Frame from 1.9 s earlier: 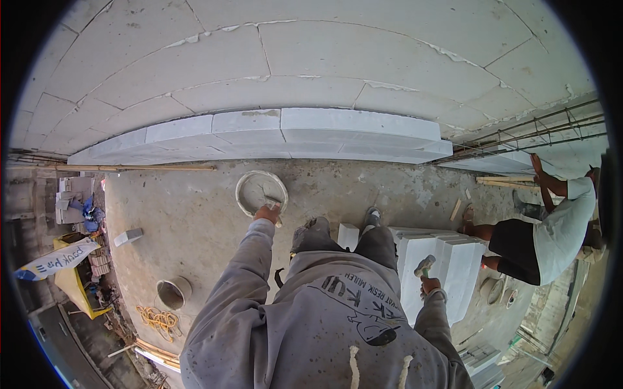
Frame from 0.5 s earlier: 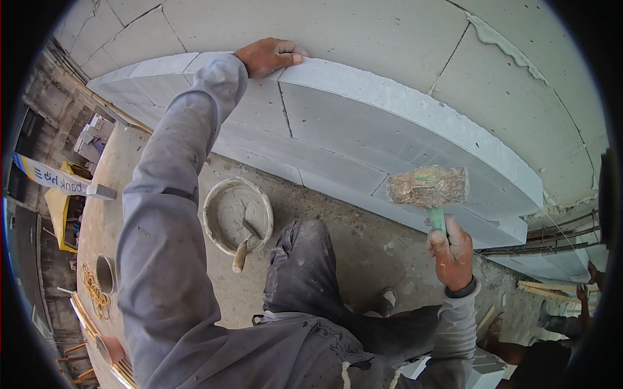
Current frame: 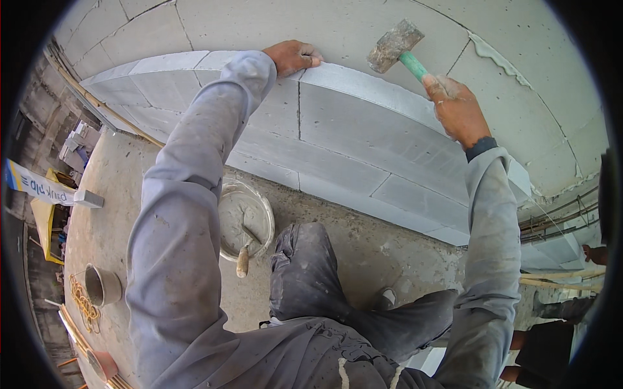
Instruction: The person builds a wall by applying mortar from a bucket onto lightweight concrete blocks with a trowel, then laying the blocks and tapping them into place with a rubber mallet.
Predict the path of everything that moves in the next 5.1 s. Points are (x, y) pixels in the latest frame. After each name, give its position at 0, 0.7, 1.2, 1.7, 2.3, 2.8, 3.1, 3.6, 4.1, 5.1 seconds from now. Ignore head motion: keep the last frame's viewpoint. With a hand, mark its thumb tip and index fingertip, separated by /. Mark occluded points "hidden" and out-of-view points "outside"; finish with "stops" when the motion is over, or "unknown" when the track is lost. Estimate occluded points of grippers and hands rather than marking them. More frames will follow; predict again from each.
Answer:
green-handled mallet: (403, 53) (391, 45) (383, 44) (379, 50) (388, 32) (440, 61) (538, 231) (433, 288) (419, 292) (416, 289)
left hand: (319, 63)/(318, 62) (320, 63)/(319, 63) (321, 62)/(321, 62) (319, 65)/(319, 64) (318, 62)/(317, 62) (319, 62)/(319, 63) (312, 61)/(310, 60) (410, 124)/(403, 95) (271, 219)/(265, 207) (303, 231)/(302, 224)
right hand: (430, 74)/(436, 95) (415, 65)/(424, 91) (409, 63)/(416, 82) (401, 71)/(411, 89) (413, 51)/(417, 76) (466, 89)/(465, 108) (530, 248)/(516, 251) (425, 289)/(420, 294) (401, 297)/(404, 301) (480, 252)/(477, 250)

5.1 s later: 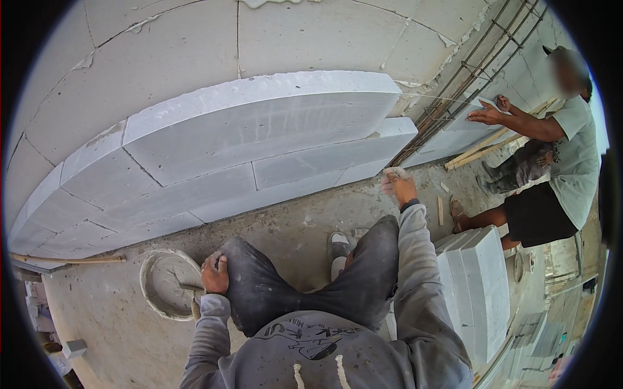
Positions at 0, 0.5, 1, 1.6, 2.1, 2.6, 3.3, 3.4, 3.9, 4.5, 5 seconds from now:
wooden-handled trowel: (193, 295) (193, 295) (193, 295) (193, 295) (193, 295) (193, 295) (197, 279) (194, 280) (187, 288) (185, 280) (185, 279)
left hand: (221, 258)/(218, 253) (216, 255)/(213, 251) (152, 294)/(138, 296) (139, 283)/(126, 287) (136, 271)/(140, 274) (142, 266)/(148, 268) (151, 312)/(151, 316) (159, 315)/(162, 319) (166, 322)/(173, 320) (138, 341)/(143, 337) (129, 336)/(132, 331)
right hand: (389, 171)/(386, 171) (381, 169)/(379, 168) (372, 192)/(376, 193) (373, 196)/(378, 198) (363, 193)/(369, 194) (370, 197)/(374, 199) (218, 289)/(215, 279) (216, 289)/(213, 282) (201, 294)/(206, 289) (216, 286)/(213, 271) (211, 277)/(213, 275)

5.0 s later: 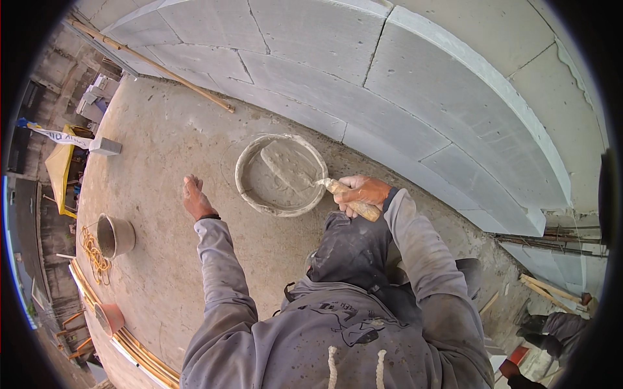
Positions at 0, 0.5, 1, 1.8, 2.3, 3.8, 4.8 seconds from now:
wooden-handled trowel: (313, 180) (508, 226) (557, 244) (555, 251) (561, 251) (548, 289) (551, 264)
left hand: (185, 179)/(192, 176) (188, 138)/(192, 134) (293, 84)/(284, 76) (383, 108)/(364, 95) (529, 134)/(521, 102) (515, 96)/(495, 67) (517, 98)/(497, 68)
right hand: (338, 199)/(334, 197) (452, 225)/(447, 221) (540, 266)/(546, 259) (537, 263)/(543, 257) (515, 224)/(522, 226) (504, 254)/(504, 253) (504, 246)/(514, 243)

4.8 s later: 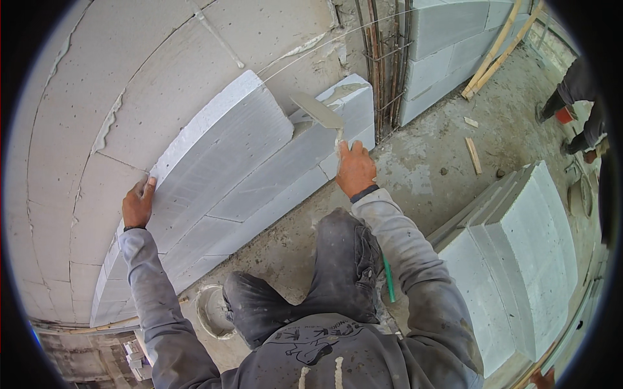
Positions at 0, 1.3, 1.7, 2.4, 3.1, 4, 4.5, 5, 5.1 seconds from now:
wooden-handled trowel: (331, 124) (364, 131) (374, 114) (380, 100) (363, 124) (331, 175) (315, 155) (295, 122) (305, 138)
left hand: (150, 178)/(143, 178) (149, 184)/(142, 184) (151, 181)/(145, 180) (150, 182)/(145, 183) (148, 184)/(144, 184) (146, 179)/(143, 185) (143, 179)/(140, 190) (146, 180)/(142, 186) (146, 178)/(142, 185)
right hand: (344, 163)/(346, 146) (364, 133)/(370, 151) (370, 105)/(374, 123) (376, 97)/(396, 103) (382, 121)/(364, 143) (345, 174)/(339, 192) (333, 173)/(340, 171) (322, 141)/(330, 134) (343, 158)/(348, 143)

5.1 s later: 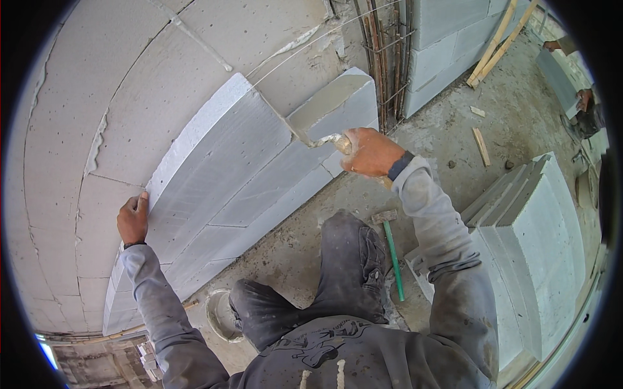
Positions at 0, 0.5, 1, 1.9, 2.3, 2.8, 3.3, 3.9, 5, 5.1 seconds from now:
wooden-handled trowel: (307, 139) (359, 110) (381, 175) (240, 323) stops
short cut concrete block: hidden hidden hidden hidden (335, 352) (346, 366) outside (242, 317) (241, 291) (236, 282)
left hand: (144, 193)/(142, 199) (132, 204)/(124, 198) (132, 280)/(124, 272) (158, 333)/(159, 330) (118, 277)/(116, 265) (120, 260)/(118, 242) (248, 315)/(222, 242) (213, 305)/(215, 215) (231, 292)/(221, 263) (215, 296)/(196, 266)
right hand: (347, 162)/(352, 145) (379, 138)/(387, 124) (393, 210)/(399, 198) (249, 283)/(253, 270) unknown

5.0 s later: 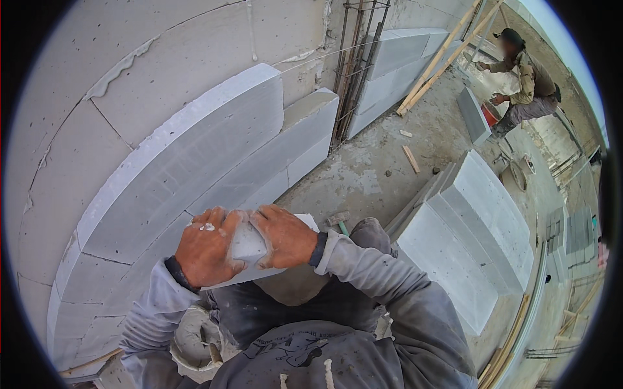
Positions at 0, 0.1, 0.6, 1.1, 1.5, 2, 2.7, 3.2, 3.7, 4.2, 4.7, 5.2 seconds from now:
short cut concrete block: (258, 249) (263, 227) (310, 20) (301, 29) (296, 41) (296, 48) (298, 76) (301, 84) (303, 88) (304, 86) (300, 86) (297, 86)
left hand: (239, 261)/(237, 216) (234, 251)/(230, 199) (311, 6)/outside outside (292, 16)/(273, 3) (288, 23)/(269, 9) (281, 61)/(260, 50) (287, 73)/(262, 61) (287, 82)/(262, 65) (286, 78)/(258, 65) (280, 68)/(259, 67) (279, 68)/(256, 69)
right hand: (265, 258)/(254, 208) (270, 246)/(249, 190) outside (336, 2)/outside (325, 21)/(297, 2) (323, 28)/(293, 11) (319, 53)/(291, 42) (318, 64)/(287, 46) (317, 71)/(290, 51) (340, 99)/(343, 95) (335, 99)/(337, 100) (334, 99)/(336, 99)

